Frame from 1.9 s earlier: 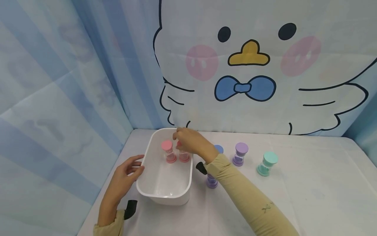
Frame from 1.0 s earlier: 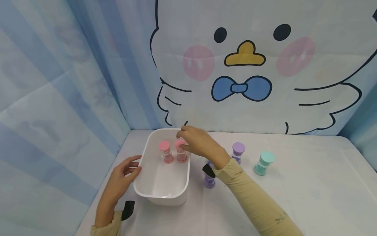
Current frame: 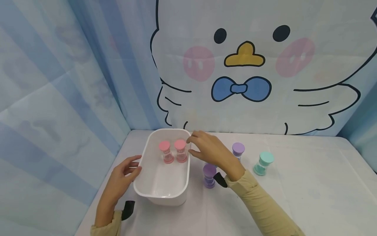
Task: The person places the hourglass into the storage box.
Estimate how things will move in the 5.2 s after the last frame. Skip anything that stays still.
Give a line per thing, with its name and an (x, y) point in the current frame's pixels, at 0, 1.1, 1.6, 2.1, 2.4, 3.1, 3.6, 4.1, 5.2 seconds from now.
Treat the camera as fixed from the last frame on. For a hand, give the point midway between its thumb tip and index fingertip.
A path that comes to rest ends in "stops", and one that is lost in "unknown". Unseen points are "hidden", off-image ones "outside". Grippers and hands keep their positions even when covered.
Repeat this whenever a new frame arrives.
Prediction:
purple hourglass: (210, 176) (210, 176) (210, 176) (210, 176) (210, 176) (209, 177) (210, 175) (210, 171) (208, 161)
right hand: (189, 148) (199, 161) (202, 166) (202, 170) (203, 171) (204, 173) (205, 170) (204, 167) (202, 158)

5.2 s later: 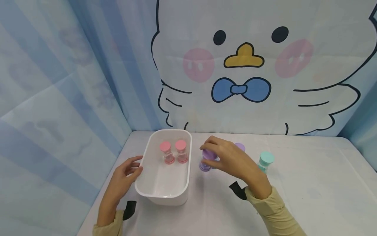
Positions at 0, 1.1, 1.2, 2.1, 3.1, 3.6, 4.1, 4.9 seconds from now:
purple hourglass: (207, 161) (202, 151) (202, 150) (192, 147) (183, 147) (181, 151) (180, 154) (180, 158)
right hand: (203, 158) (197, 148) (197, 148) (187, 146) (178, 145) (175, 148) (174, 150) (175, 154)

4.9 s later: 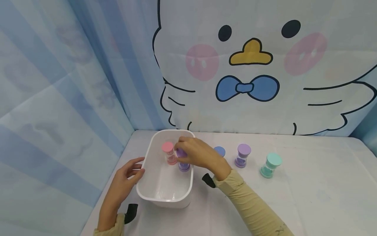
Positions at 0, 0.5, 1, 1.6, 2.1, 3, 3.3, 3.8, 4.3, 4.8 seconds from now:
blue hourglass: (219, 155) (219, 155) (219, 155) (219, 155) (219, 155) (219, 155) (219, 155) (219, 155) (219, 155) (218, 165)
right hand: (178, 155) (177, 158) (175, 161) (178, 164) (174, 161) (189, 153) (196, 151) (205, 152) (209, 154) (212, 156)

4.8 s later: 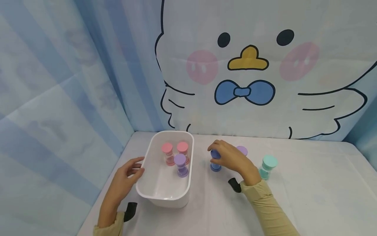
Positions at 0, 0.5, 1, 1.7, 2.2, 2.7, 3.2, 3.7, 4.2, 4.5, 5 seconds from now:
blue hourglass: (216, 161) (216, 160) (215, 161) (211, 155) (210, 152) (208, 148) (209, 145) (207, 142) (205, 142) (201, 142) (193, 140)
right hand: (210, 156) (211, 157) (211, 156) (207, 151) (206, 148) (204, 145) (205, 141) (202, 138) (197, 137) (194, 137) (185, 136)

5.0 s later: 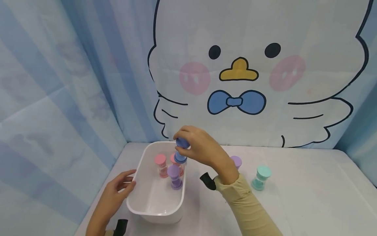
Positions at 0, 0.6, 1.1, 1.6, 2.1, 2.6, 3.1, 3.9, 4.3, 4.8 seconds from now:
blue hourglass: (181, 150) (172, 152) (167, 155) (160, 159) (158, 162) (158, 166) (159, 169) (160, 172) (159, 173) (159, 175)
right hand: (178, 145) (167, 147) (161, 150) (155, 153) (152, 157) (153, 161) (152, 163) (154, 168) (154, 170) (154, 172)

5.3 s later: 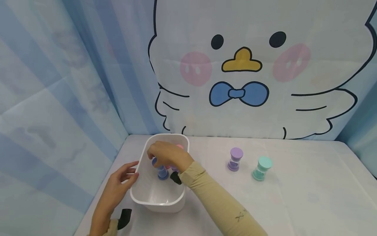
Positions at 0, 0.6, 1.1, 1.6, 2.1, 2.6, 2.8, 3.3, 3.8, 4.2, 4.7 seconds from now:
right hand: (154, 163) (155, 158) (164, 154) (172, 152) (181, 150) (192, 148) (196, 148) (208, 150) (219, 152) (225, 154) (231, 153)

